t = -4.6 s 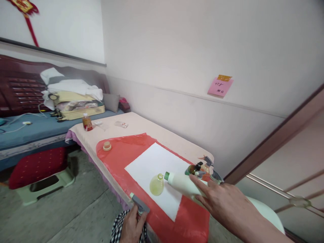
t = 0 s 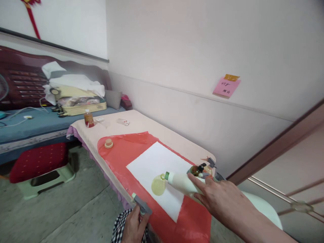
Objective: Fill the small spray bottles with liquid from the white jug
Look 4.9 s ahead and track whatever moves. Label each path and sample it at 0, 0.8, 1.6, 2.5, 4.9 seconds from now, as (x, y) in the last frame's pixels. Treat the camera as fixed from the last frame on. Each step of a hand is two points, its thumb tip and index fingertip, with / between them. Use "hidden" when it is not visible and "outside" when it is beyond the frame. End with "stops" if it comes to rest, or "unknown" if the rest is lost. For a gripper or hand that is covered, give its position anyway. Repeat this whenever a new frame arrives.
white jug with green spout: (191, 187) (191, 186) (189, 186) (196, 190) (183, 162)
translucent yellow-green spray bottle: (158, 186) (158, 186) (158, 186) (158, 186) (174, 200)
right hand: (198, 190)/(191, 178) (198, 190)/(191, 178) (195, 189)/(190, 179) (202, 194)/(195, 179) (170, 204)/(177, 189)

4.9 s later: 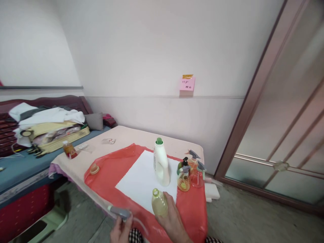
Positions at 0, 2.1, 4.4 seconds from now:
translucent yellow-green spray bottle: (159, 205) outside outside
grey trigger spray head with tube: hidden (150, 197) (143, 195)
right hand: (159, 210)/(162, 192) outside/(166, 231) (180, 231)/(171, 223)

